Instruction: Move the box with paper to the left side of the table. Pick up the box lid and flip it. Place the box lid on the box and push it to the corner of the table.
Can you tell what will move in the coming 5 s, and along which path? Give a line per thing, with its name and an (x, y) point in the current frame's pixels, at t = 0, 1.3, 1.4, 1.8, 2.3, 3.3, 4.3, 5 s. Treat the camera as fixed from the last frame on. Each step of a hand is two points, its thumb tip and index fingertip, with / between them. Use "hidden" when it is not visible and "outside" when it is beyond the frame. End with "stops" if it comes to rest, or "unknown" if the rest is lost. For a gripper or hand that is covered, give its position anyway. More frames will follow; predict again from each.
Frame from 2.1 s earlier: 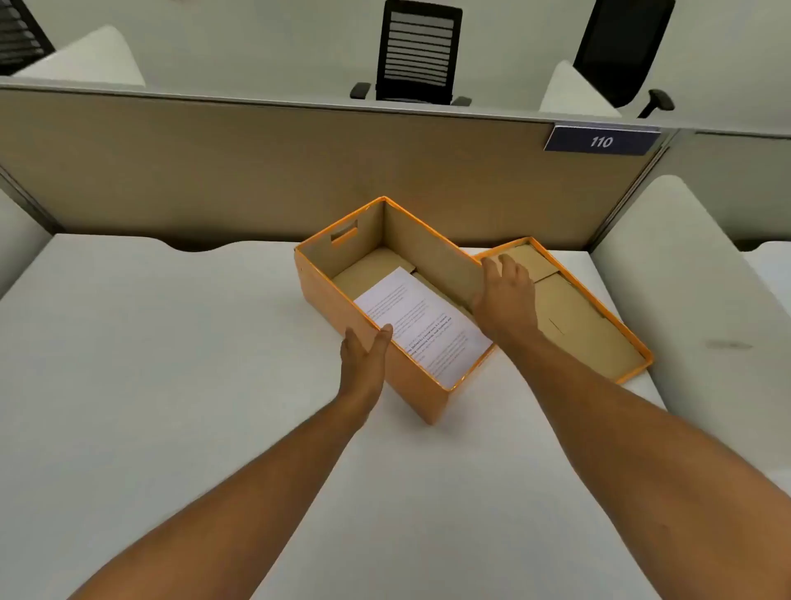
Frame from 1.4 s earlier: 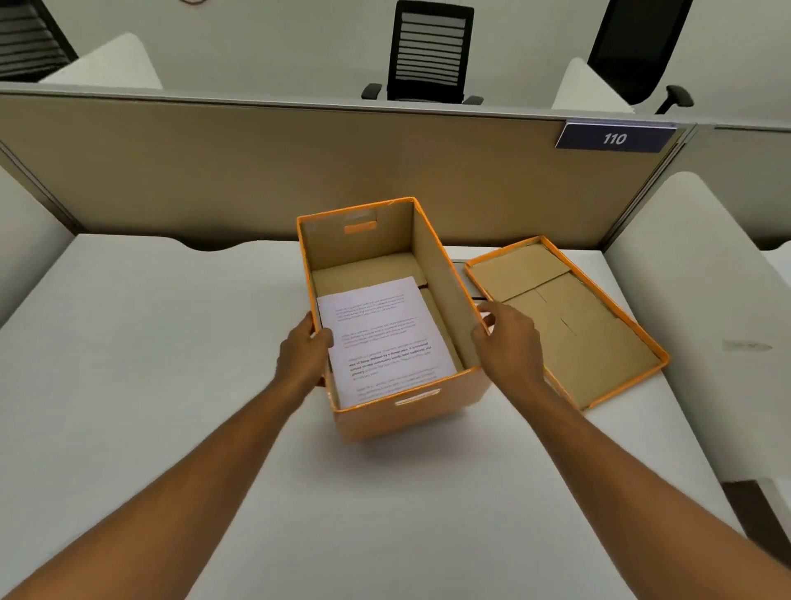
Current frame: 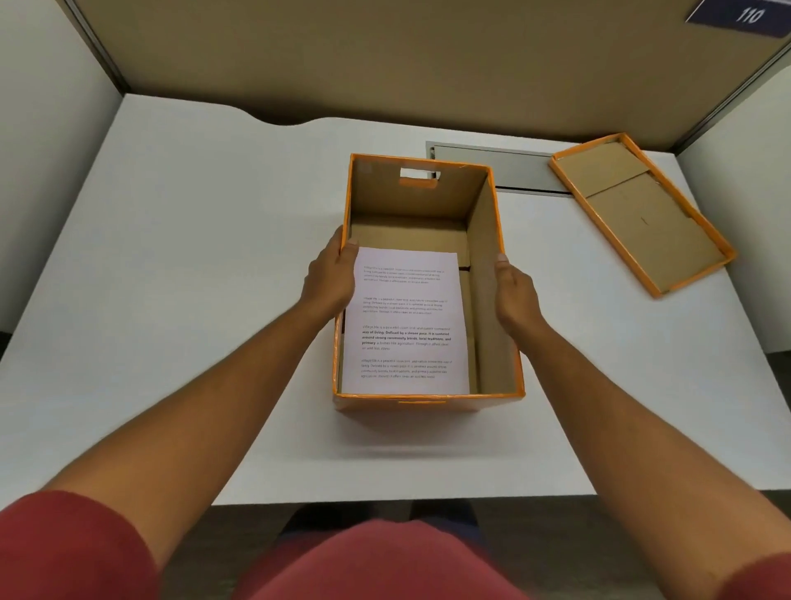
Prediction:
orange cardboard box with paper: (424, 282) (412, 329) (411, 331) (371, 337) stops
orange box lid: (643, 213) (643, 213) (643, 213) (643, 213) (643, 213) (617, 308) (625, 273) (554, 279)
left hand: (353, 238)/(346, 229) (360, 294)/(329, 257) (370, 297)/(339, 255) (548, 274)/(532, 253) (595, 301)/(577, 286) (620, 345)/(588, 308) (695, 242)/(701, 246) (584, 231)/(547, 207)
right hand: (502, 258)/(490, 290) (496, 306)/(497, 300) (495, 304)/(493, 300) (584, 276)/(589, 262) (626, 304)/(639, 278) (667, 331)/(703, 311) (723, 285)/(704, 279) (635, 286)/(617, 292)

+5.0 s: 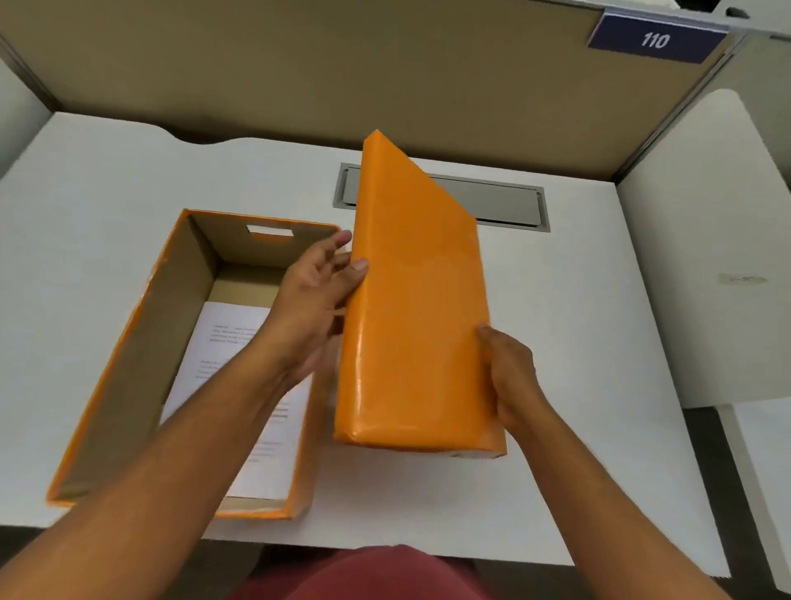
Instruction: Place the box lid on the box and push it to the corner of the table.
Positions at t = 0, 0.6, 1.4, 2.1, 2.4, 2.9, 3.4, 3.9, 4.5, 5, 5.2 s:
orange cardboard box with paper: (216, 365) (216, 365) (216, 365) (216, 365) (216, 365) (216, 365) (250, 374) (253, 373) (96, 278) (75, 267) (53, 260)
orange box lid: (418, 309) (236, 329) (242, 358) (278, 354) (281, 355) (263, 350) (235, 355) (237, 358) (69, 240) (47, 226) (25, 223)
left hand: (363, 261)/(349, 233) (105, 310)/(113, 289) (125, 344)/(125, 321) (173, 201)/(191, 200) (178, 206)/(195, 205) (155, 277)/(150, 261) (154, 336)/(136, 297) (158, 338)/(138, 297) outside outside outside
right hand: (483, 322)/(478, 327) (296, 355)/(325, 335) (296, 388)/(327, 365) (334, 219)/(335, 227) (337, 218)/(337, 238) (311, 282)/(346, 278) (269, 352)/(302, 338) (231, 368)/(306, 331) (19, 233)/(118, 220) outside/(95, 202) outside/(53, 169)

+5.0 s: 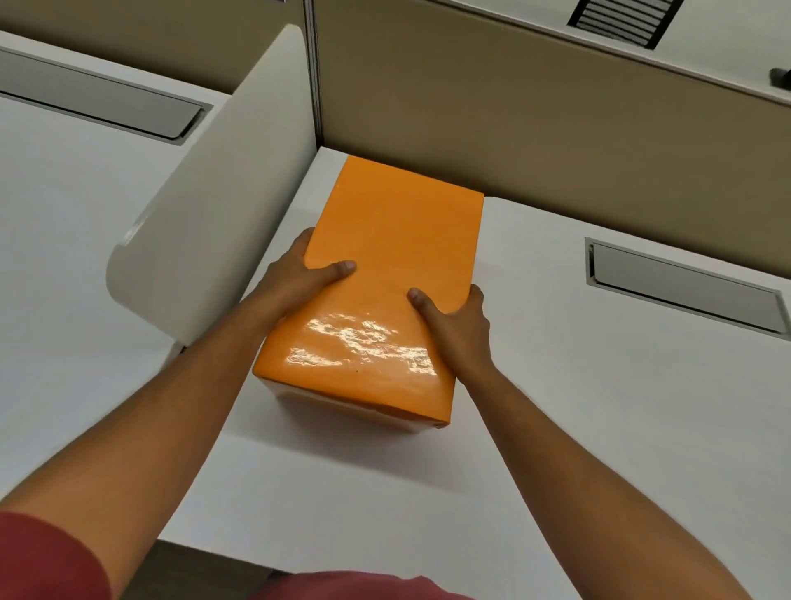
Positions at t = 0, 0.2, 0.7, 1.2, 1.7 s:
orange cardboard box with paper: (377, 319) (377, 316) (366, 285) (349, 222) (348, 206)
orange box lid: (383, 285) (383, 285) (370, 249) (350, 182) (349, 168)
left hand: (354, 258)/(321, 227) (362, 273)/(326, 214) (362, 294)/(356, 254) (342, 219)/(336, 184) (340, 198)/(335, 164)
right hand: (416, 287)/(464, 279) (423, 291)/(477, 257) (367, 308)/(390, 267) (347, 227)/(367, 197) (345, 207)/(364, 177)

